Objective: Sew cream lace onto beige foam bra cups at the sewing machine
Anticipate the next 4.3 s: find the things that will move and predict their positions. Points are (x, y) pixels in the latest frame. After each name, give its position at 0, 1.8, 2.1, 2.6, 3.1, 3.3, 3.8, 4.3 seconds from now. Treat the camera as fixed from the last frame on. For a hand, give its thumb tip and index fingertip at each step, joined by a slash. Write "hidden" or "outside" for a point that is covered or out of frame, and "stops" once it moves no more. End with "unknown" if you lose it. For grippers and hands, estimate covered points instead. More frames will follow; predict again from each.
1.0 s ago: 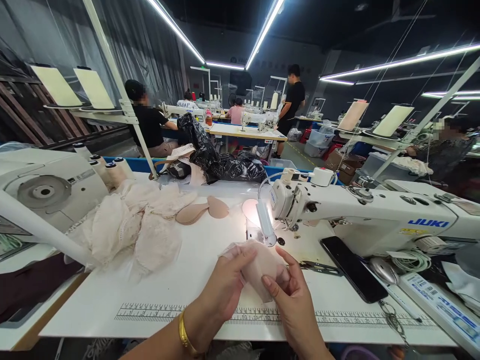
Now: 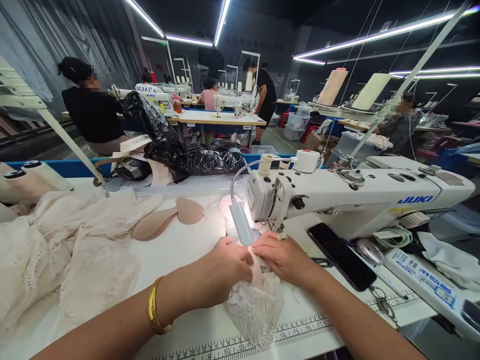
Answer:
lace-covered beige bra cup: (255, 292) (257, 289) (257, 289) (252, 280) (249, 274) (248, 270) (247, 262) (245, 260)
right hand: (270, 250)/(259, 258) (275, 248)/(262, 252) (276, 249)/(260, 251) (276, 248)/(261, 249) (274, 250)/(267, 263) (278, 248)/(266, 253) (280, 237)/(268, 238) (261, 267)/(256, 254)

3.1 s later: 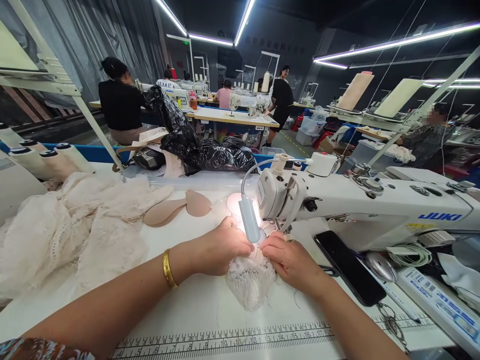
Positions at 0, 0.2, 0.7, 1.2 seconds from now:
lace-covered beige bra cup: (251, 270) (250, 266) (250, 259) (248, 256)
left hand: (229, 255)/(241, 261) (232, 251)/(247, 256) (239, 246)/(247, 252) (240, 253)/(242, 250)
right hand: (278, 250)/(270, 262) (282, 249)/(269, 252) (285, 238)/(273, 238) (263, 264)/(259, 251)

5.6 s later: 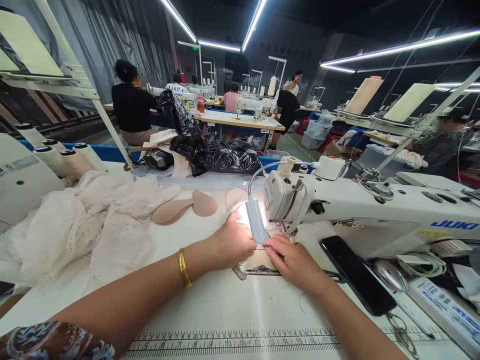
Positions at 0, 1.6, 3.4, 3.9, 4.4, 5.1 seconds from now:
lace-covered beige bra cup: (253, 250) (253, 249) (79, 299) hidden hidden hidden
cream lace piece: hidden hidden (30, 241) (112, 237) (141, 250) (197, 272)
dark metal scissors: (335, 276) (335, 276) (335, 276) (335, 276) (300, 271) (268, 279)

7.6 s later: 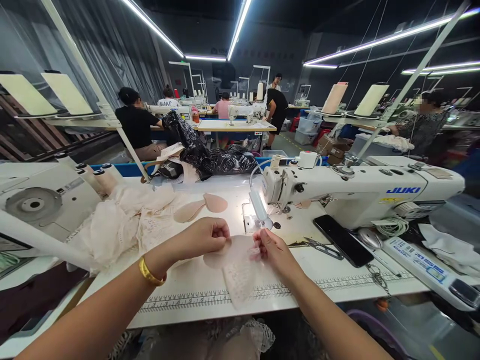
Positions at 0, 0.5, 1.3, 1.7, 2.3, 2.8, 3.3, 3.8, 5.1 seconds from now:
cream lace piece: (241, 268) (242, 272) (253, 239) (256, 240) (257, 242) (257, 240) (258, 238) (257, 238) (231, 222)
beige foam bra cup: (216, 256) (232, 263) hidden hidden hidden hidden hidden hidden (225, 227)
left hand: (229, 243)/(231, 243) (250, 258)/(248, 256) (249, 236)/(248, 244) (258, 235)/(254, 242) (261, 236)/(261, 241) (263, 231)/(261, 237) (264, 226)/(262, 232) (264, 226)/(263, 232) (266, 214)/(263, 219)
right hand: (264, 228)/(257, 240) (260, 247)/(257, 254) (274, 233)/(263, 240) (276, 236)/(266, 243) (277, 237)/(266, 239) (277, 233)/(267, 232) (278, 230)/(272, 234) (280, 230)/(272, 234) (280, 221)/(275, 227)

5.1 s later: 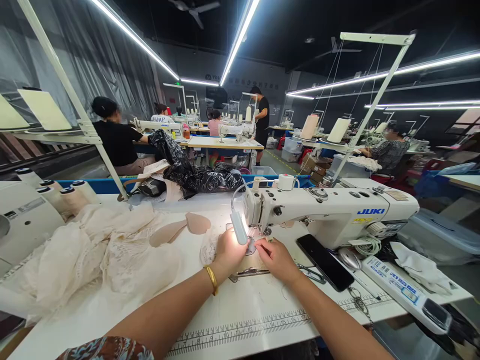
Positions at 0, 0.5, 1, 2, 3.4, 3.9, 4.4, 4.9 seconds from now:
dark metal scissors: (312, 274) (312, 274) (295, 257) (281, 252) (296, 258) stops
left hand: (251, 237)/(247, 243) (262, 287)/(262, 298) unknown
right hand: (264, 245)/(260, 252) (263, 269)/(254, 270) (305, 265)/(302, 261) (281, 249)/(281, 246) (256, 242)/(258, 247) stops

